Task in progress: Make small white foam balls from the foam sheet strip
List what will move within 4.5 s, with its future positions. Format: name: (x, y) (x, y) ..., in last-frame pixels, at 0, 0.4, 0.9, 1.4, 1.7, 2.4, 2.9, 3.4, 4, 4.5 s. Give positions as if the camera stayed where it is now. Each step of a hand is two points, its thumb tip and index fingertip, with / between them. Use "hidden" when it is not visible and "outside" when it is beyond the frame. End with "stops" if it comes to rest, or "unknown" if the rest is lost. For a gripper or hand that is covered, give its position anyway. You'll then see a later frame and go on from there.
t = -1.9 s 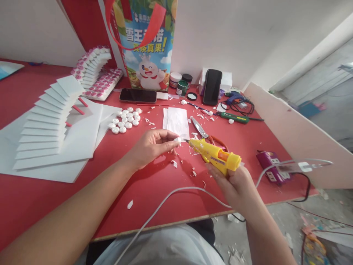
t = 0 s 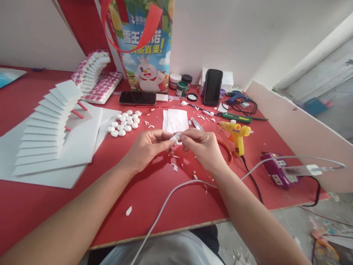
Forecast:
small white foam ball: (176, 137) (176, 137) (175, 138) (174, 139) (172, 138) (170, 137) (170, 141) (170, 142) (176, 139) (177, 136)
left hand: (178, 141)/(178, 140) (177, 139)/(178, 138) (177, 138)/(176, 140) (177, 140)/(174, 144) (176, 138)/(172, 144) (172, 132)/(168, 140) (175, 137)/(171, 143) (175, 137)/(172, 145) (179, 141)/(175, 139) (180, 143)/(183, 132)
right hand: (180, 136)/(176, 140) (180, 137)/(173, 140) (181, 139)/(170, 138) (175, 146)/(170, 142) (174, 145)/(170, 145) (177, 145)/(165, 130) (175, 147)/(170, 135) (174, 149)/(168, 138) (183, 130)/(185, 141) (178, 137)/(181, 138)

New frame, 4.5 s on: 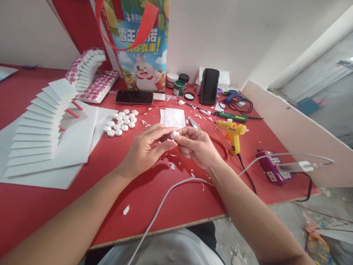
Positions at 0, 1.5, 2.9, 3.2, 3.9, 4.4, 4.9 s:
small white foam ball: (174, 135) (170, 135) (166, 135) (169, 137) stops
left hand: (177, 141)/(180, 131) (175, 139)/(176, 134) (168, 132)/(170, 135) (172, 135)/(172, 138) (175, 139)/(177, 134) (174, 135)/(175, 130) (174, 136)/(178, 132)
right hand: (174, 136)/(178, 136) (179, 130)/(177, 137) (189, 127)/(189, 134) (176, 139)/(172, 137) (179, 139)/(178, 141) (179, 136)/(178, 137) (176, 139)/(174, 141)

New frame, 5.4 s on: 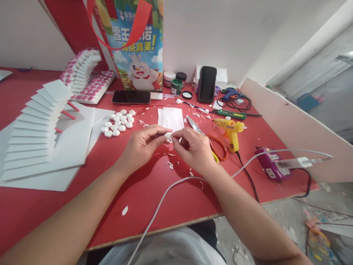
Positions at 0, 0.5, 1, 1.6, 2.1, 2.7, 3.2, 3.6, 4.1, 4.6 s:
yellow hot glue gun: (232, 129) (232, 129) (232, 129) (234, 128) (213, 147) (202, 146) stops
left hand: (171, 136)/(175, 133) (170, 138)/(175, 135) (168, 136)/(170, 133) (165, 135)/(168, 132) (166, 135)/(169, 131) (169, 136)/(170, 133) (167, 137)/(169, 132) (168, 137)/(169, 132) (167, 135)/(168, 130) (166, 133)/(169, 128)
right hand: (174, 139)/(172, 141) (172, 139)/(175, 142) (213, 143)/(219, 153) (228, 136)/(231, 140) (203, 157)/(205, 167) (194, 156)/(207, 170) (193, 156)/(211, 170) (194, 157)/(210, 171) (194, 157)/(209, 170) (195, 158)/(204, 171)

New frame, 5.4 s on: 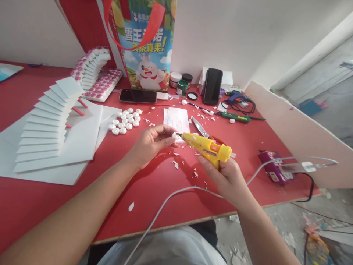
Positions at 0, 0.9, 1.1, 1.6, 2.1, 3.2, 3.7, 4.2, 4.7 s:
yellow hot glue gun: (208, 148) (209, 150) (217, 150) (251, 134) stops
left hand: (179, 138)/(177, 133) (179, 137)/(177, 132) (176, 134)/(175, 130) (178, 137)/(176, 132) (177, 137)/(176, 132) (177, 134)/(176, 130) (176, 134)/(174, 130) stops
right hand: (200, 158)/(211, 172) (201, 160)/(210, 170) (208, 158)/(212, 167) (237, 136)/(245, 143) (236, 143)/(246, 147) (181, 134)/(181, 135) (183, 138)/(176, 136) (182, 143)/(170, 135) (187, 135)/(177, 130)

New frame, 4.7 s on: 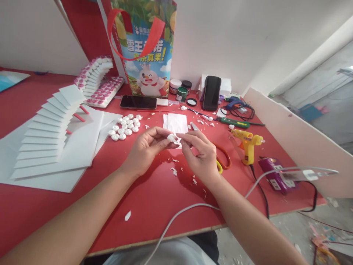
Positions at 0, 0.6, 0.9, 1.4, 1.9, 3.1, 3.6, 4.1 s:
small white foam ball: (172, 138) (171, 138) (171, 139) (171, 139) (170, 138) (175, 145) (174, 143) (171, 139)
left hand: (173, 138)/(171, 135) (173, 140)/(171, 136) (174, 140)/(171, 138) (174, 140)/(173, 136) (172, 138)/(171, 134) (179, 145)/(180, 143) (179, 145)/(179, 140) (174, 140)/(173, 137)
right hand: (185, 142)/(175, 137) (183, 148)/(170, 142) (182, 149)/(171, 142) (181, 150)/(169, 142) (181, 149)/(173, 145) (177, 143)/(183, 144) (176, 142)/(181, 145) (180, 141)/(184, 143)

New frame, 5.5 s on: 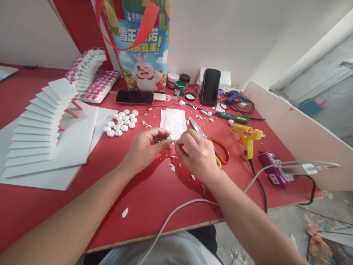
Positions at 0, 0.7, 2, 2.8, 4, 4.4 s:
small white foam ball: (172, 138) (174, 138) (165, 131) (167, 133) (163, 130) (163, 130)
left hand: (177, 140)/(172, 137) (177, 139)/(178, 135) (169, 131)/(166, 130) (170, 134)/(170, 133) (165, 128)/(165, 131) (163, 130)/(164, 128)
right hand: (178, 141)/(178, 148) (177, 134)/(184, 139) (176, 137)/(179, 141) (198, 141)/(201, 146) (206, 149)/(209, 147) (212, 152)/(210, 142)

